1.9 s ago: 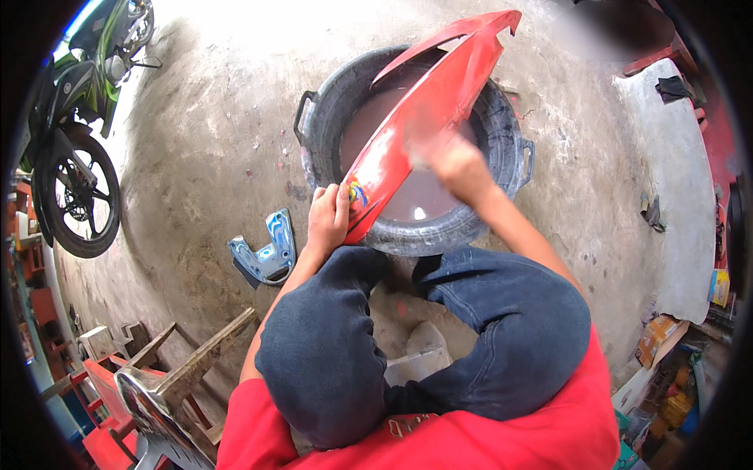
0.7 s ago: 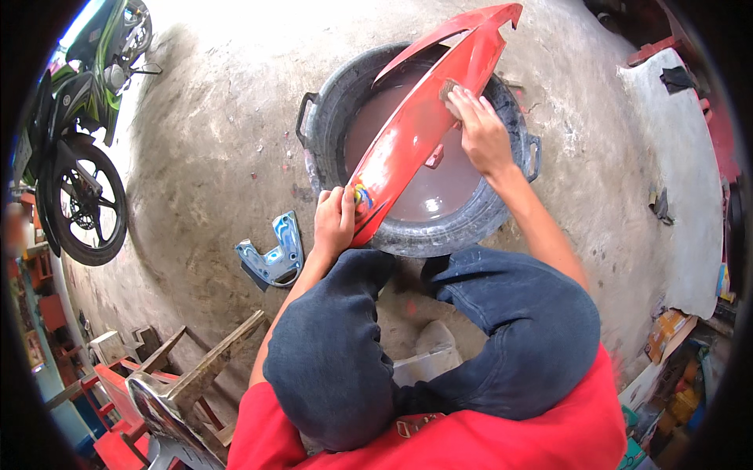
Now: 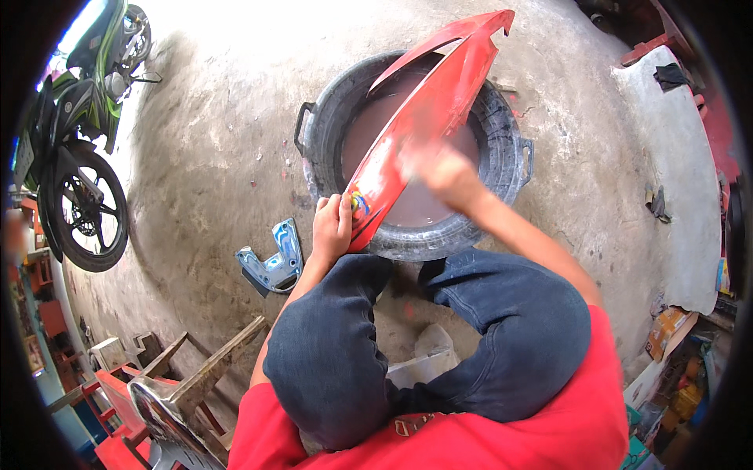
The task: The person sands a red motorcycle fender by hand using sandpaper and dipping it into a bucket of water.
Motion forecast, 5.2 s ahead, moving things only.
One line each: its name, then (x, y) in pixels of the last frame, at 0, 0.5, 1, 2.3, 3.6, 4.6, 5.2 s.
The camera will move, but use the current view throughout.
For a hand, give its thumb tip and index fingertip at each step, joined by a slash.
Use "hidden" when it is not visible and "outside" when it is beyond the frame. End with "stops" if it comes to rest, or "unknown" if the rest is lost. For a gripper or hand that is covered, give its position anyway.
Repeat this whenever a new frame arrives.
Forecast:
small gray sandpaper piece: (412, 146) (459, 96) (406, 140) (446, 101) (462, 86) (442, 76) (448, 83)
right hand: (429, 161)/(414, 147) (450, 134)/(441, 119) (433, 156)/(419, 141) (445, 135)/(433, 115) (473, 116)/(463, 84) (453, 107)/(438, 91) (450, 114)/(441, 96)

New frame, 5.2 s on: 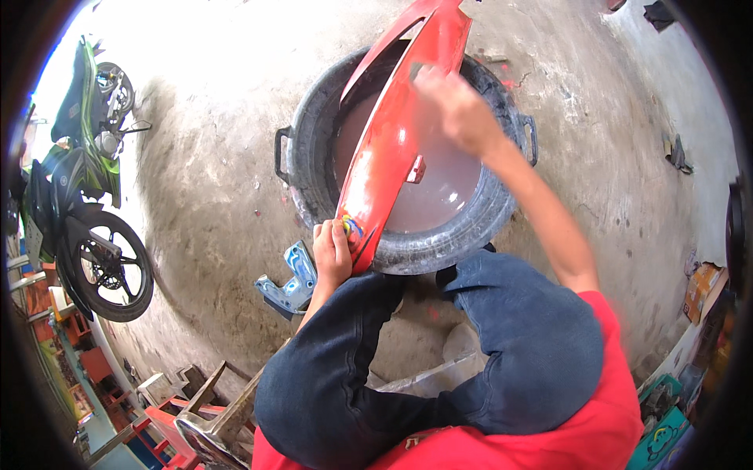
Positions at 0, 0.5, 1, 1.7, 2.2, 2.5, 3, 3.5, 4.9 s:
small gray sandpaper piece: (418, 74) (381, 121) (370, 126) (381, 109) (360, 162) (364, 133) (429, 67) (388, 113) (394, 174)
left hand: (335, 225)/(343, 231) (335, 226)/(343, 233) (336, 227)/(343, 232) (341, 221)/(348, 223) (341, 220)/(347, 225) (343, 219)/(348, 226) (344, 218)/(349, 225) (340, 219)/(346, 226) (347, 216)/(350, 224)
right hand: (429, 108)/(414, 90) (415, 134)/(396, 122) (412, 137)/(387, 122) (413, 136)/(393, 120) (398, 161)/(375, 149) (405, 141)/(383, 129) (441, 108)/(415, 90) (426, 132)/(396, 117) (423, 186)/(397, 169)

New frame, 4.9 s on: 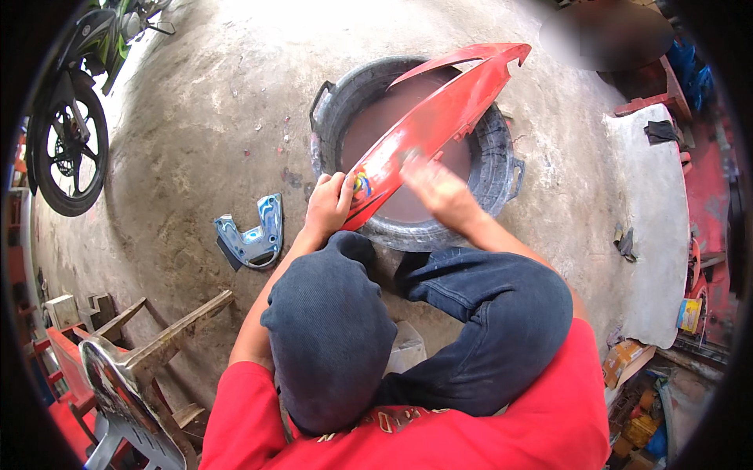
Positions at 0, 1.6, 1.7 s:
small gray sandpaper piece: (411, 159) (391, 157) (388, 162)
right hand: (429, 178)/(416, 155) (417, 180)/(403, 160) (409, 191)/(393, 172)

